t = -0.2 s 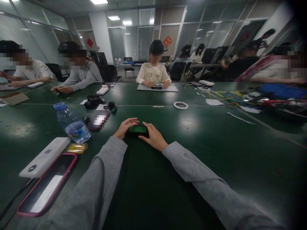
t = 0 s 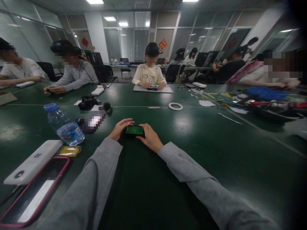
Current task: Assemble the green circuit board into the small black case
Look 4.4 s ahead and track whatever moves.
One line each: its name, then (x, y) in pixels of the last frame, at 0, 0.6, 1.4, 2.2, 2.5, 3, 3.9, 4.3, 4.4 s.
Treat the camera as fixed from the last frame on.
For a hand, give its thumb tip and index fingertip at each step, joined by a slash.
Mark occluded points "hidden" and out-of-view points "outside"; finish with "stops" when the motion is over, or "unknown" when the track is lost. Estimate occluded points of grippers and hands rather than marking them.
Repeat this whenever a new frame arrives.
small black case: (135, 132) (139, 127) (139, 124) (139, 124) stops
green circuit board: (135, 130) (139, 127) stops
right hand: (138, 137)/(139, 126) (142, 131)/(143, 122) (145, 126)/(145, 121) (144, 127)/(146, 121) (144, 127)/(146, 121) (144, 127)/(146, 122) (146, 125)/(147, 121) stops

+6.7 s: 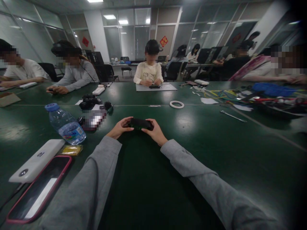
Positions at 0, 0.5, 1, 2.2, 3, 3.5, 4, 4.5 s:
left hand: (133, 130)/(133, 117) (134, 128)/(135, 120) (136, 133)/(135, 120) (133, 127)/(133, 120) (135, 121)/(135, 121) (138, 126)/(136, 121) (135, 124)/(133, 117) (138, 126)/(134, 116)
right hand: (143, 129)/(146, 120) (146, 131)/(143, 123) (140, 133)/(142, 123) (144, 125)/(144, 126) (143, 127)/(144, 125) (143, 127)/(144, 126) (142, 127)/(143, 125) (144, 126)/(146, 121)

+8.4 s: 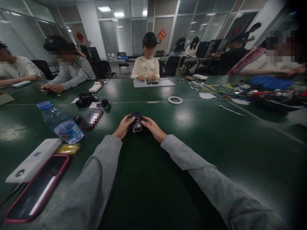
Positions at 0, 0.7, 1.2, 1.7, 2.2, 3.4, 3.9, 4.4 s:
small black case: (137, 121) (137, 120) (138, 120) (138, 120) (138, 121) (139, 122) (136, 146) (145, 136)
green circuit board: (137, 128) (138, 129) hidden hidden hidden hidden hidden (135, 151)
left hand: (134, 118)/(133, 115) (137, 121)/(134, 115) (136, 122)/(134, 113) (136, 122)/(134, 112) (135, 120)/(134, 112) (133, 128)/(135, 116) (124, 151)/(128, 142) (126, 149)/(131, 143)
right hand: (142, 122)/(141, 117) (140, 124)/(140, 117) (140, 127)/(141, 117) (140, 127)/(140, 117) (141, 126)/(140, 117) (137, 130)/(141, 117) (135, 159)/(138, 143) (150, 139)/(153, 130)

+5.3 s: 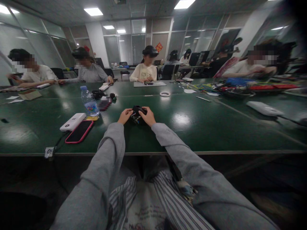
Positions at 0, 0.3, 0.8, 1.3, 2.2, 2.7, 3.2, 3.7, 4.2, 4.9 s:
small black case: (139, 111) (138, 112) (142, 110) (146, 104) (139, 110) (136, 110) (135, 110) (136, 109) (139, 107) (142, 107)
left hand: (134, 111)/(133, 110) (130, 109)/(132, 110) (131, 118)/(132, 109) (134, 117)/(131, 110) (135, 119)/(133, 111) (135, 119)/(132, 110) (135, 119)/(131, 108) (135, 118)/(129, 107) (134, 117)/(128, 108) (132, 116)/(128, 107)
right hand: (140, 112)/(142, 108) (140, 111)/(141, 109) (145, 110)/(146, 108) (149, 104)/(151, 102) (140, 112)/(141, 107) (138, 114)/(137, 105) (138, 117)/(136, 107) (140, 112)/(140, 105) (143, 108)/(144, 100) (149, 102)/(151, 101)

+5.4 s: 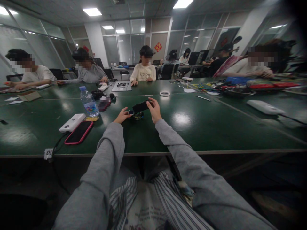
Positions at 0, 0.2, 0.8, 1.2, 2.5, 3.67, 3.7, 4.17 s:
small black case: (141, 107) (140, 108) (148, 105) (147, 108) (143, 104) stops
right hand: (147, 102)/(149, 99) (148, 102)/(148, 99) (156, 97)/(156, 96) (153, 98)/(153, 97) (141, 110)/(144, 105) (141, 111)/(143, 105) (141, 111)/(143, 105) (142, 113)/(144, 107)

